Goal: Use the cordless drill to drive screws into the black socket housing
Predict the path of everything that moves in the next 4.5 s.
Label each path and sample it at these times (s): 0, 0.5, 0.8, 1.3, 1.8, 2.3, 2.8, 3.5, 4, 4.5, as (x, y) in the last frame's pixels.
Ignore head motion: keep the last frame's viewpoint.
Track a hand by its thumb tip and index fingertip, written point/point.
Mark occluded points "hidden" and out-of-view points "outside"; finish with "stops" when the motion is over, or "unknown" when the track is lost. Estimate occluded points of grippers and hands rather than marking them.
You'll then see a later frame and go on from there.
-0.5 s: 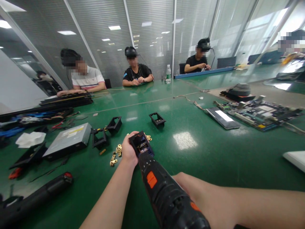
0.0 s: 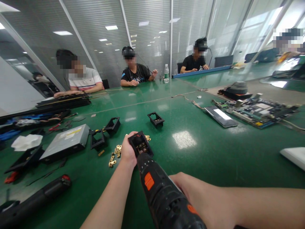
black and orange cordless drill: (161, 195) (162, 196) (162, 196) (164, 193) (166, 191) (166, 192) (167, 192) (168, 192) (165, 188) (163, 185)

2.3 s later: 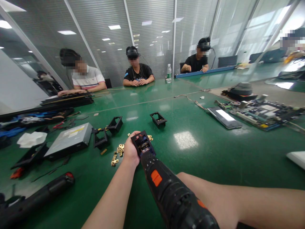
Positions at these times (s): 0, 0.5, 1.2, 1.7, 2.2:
black and orange cordless drill: (171, 192) (172, 193) (173, 192) (169, 188) (166, 185)
right hand: outside/(200, 223) outside/(202, 221) outside/(172, 216) unknown

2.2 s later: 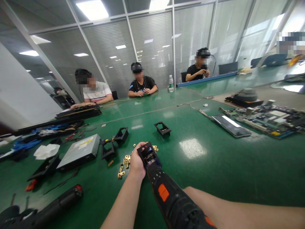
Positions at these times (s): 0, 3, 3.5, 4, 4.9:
black and orange cordless drill: (174, 201) hidden (178, 203) (190, 185) (194, 190)

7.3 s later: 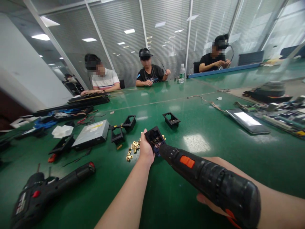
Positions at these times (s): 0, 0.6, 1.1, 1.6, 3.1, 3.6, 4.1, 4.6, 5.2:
black and orange cordless drill: (208, 178) (205, 175) (202, 181) (200, 184) (191, 196) stops

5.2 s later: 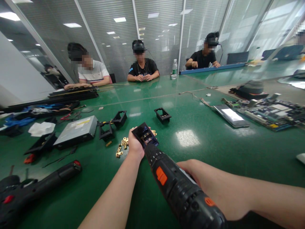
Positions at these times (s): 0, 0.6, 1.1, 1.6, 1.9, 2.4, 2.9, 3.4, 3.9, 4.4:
black and orange cordless drill: (177, 188) (176, 189) (176, 190) (175, 191) (174, 191) (176, 190) (177, 189) (183, 183) (189, 176) hidden
right hand: (200, 217)/(186, 195) (198, 222)/(185, 197) (199, 221)/(184, 198) (199, 224)/(183, 197) (199, 226)/(186, 199) (199, 227)/(187, 200) (197, 222)/(190, 197) (201, 215)/(188, 192) (204, 213)/(184, 178) unknown

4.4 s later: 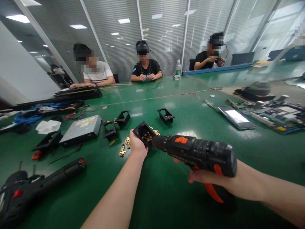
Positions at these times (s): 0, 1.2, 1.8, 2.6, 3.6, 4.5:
black and orange cordless drill: hidden (191, 162) (193, 170) (193, 175) (190, 178) (186, 180)

